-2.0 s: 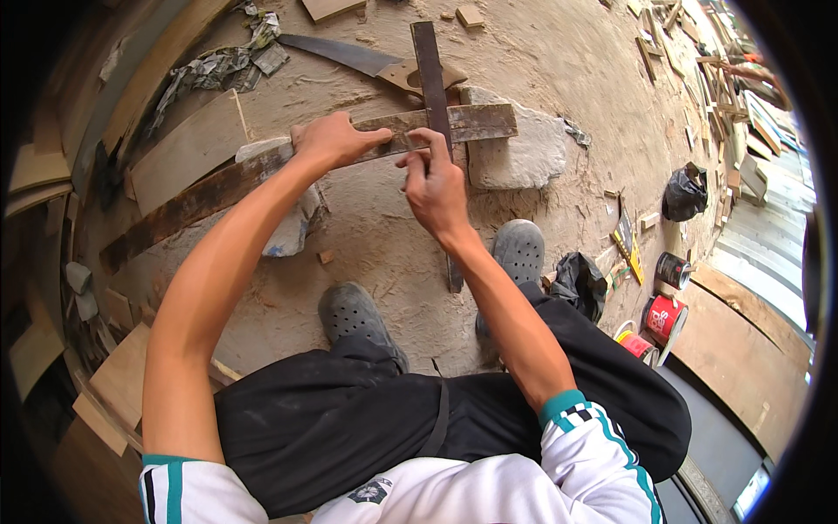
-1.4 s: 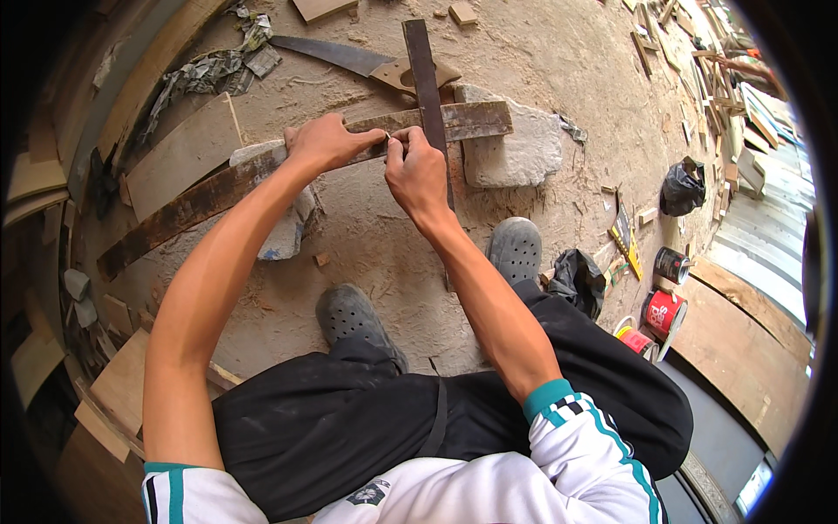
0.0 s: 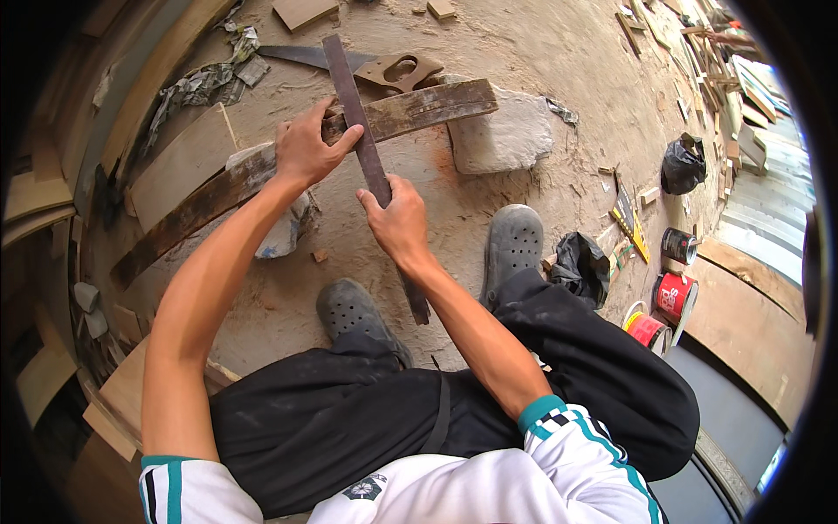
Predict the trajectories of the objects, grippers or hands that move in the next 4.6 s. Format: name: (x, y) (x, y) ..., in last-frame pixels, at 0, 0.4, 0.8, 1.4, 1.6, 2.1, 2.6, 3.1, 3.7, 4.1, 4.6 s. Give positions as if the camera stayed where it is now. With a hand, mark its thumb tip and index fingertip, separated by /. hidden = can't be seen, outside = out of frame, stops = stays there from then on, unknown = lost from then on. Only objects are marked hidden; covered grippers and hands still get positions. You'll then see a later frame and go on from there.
small metal nail: hidden hidden hidden hidden hidden hidden (393, 130) (381, 130) (373, 115) (372, 115) hidden
left hand: (358, 130)/(334, 102) (358, 130)/(335, 113) (357, 130)/(336, 97) (360, 133)/(354, 94) (360, 134)/(355, 95) (365, 143)/(356, 96) stops
right hand: (362, 192)/(382, 180) (362, 197)/(379, 183) (361, 197)/(380, 184) (363, 197)/(381, 183) (365, 198)/(383, 181) (365, 197)/(383, 182) (401, 136)/(403, 128) (389, 135)/(393, 136) (378, 118)/(383, 122) (375, 118)/(380, 121) (380, 156)/(388, 156)

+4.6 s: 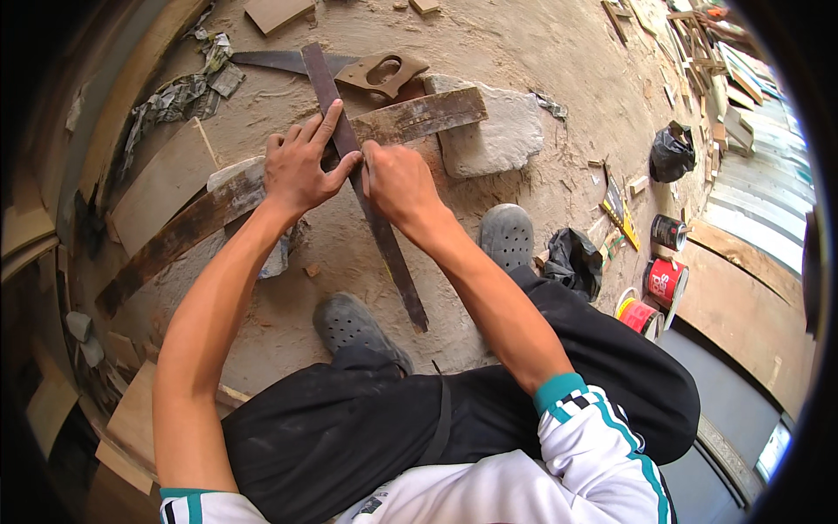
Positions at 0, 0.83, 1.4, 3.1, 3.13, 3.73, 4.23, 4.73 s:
long dark straightedge strip: (363, 190) (360, 191) (360, 189) (557, 146) stops
hand saw with wooden handle: (337, 68) (337, 68) (337, 68) (337, 68) (332, 67) (350, 47) (497, 45) (481, 98)
long weathered wooden plank: (259, 183) (259, 183) (259, 183) (256, 189) (253, 191) (264, 206) (273, 188) (264, 179)
left hand: (352, 157)/(340, 101) (350, 157)/(338, 101) (350, 156)/(339, 100) (361, 169)/(327, 139) (361, 169)/(328, 140) (361, 185)/(335, 149) (358, 176)/(330, 144) (371, 159)/(340, 129)
right hand: (369, 166)/(377, 165) (365, 134)/(371, 134) (374, 183)/(378, 183) (431, 71)/(428, 63) (415, 75)/(412, 68) (404, 74)/(417, 70) (527, 122)/(531, 140) (507, 178)/(502, 201)

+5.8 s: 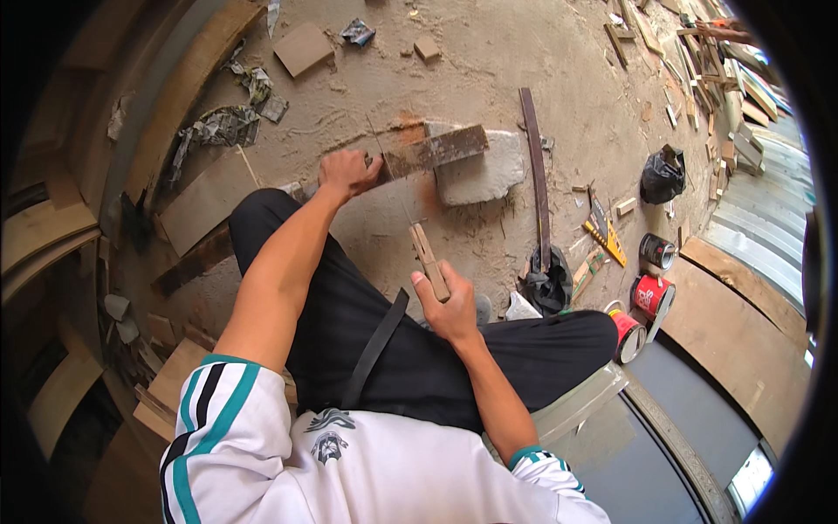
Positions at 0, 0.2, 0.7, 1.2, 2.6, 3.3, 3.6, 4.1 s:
hand saw with wooden handle: (406, 207) (407, 210) (405, 212) (406, 220) (395, 184) (400, 201) (401, 193) (406, 208)
left hand: (379, 159)/(358, 166) (380, 156)/(363, 162) (382, 156)/(359, 166) (378, 155)/(355, 166) (369, 152)/(361, 168) (368, 150)/(362, 169) (371, 152)/(362, 168) (374, 174)/(362, 146)
right hand: (416, 274)/(430, 286) (418, 270)/(432, 283) (422, 269)/(434, 281) (424, 276)/(432, 285) (415, 248)/(421, 254) (422, 270)/(429, 277) (422, 271)/(429, 277) (423, 260)/(428, 265)

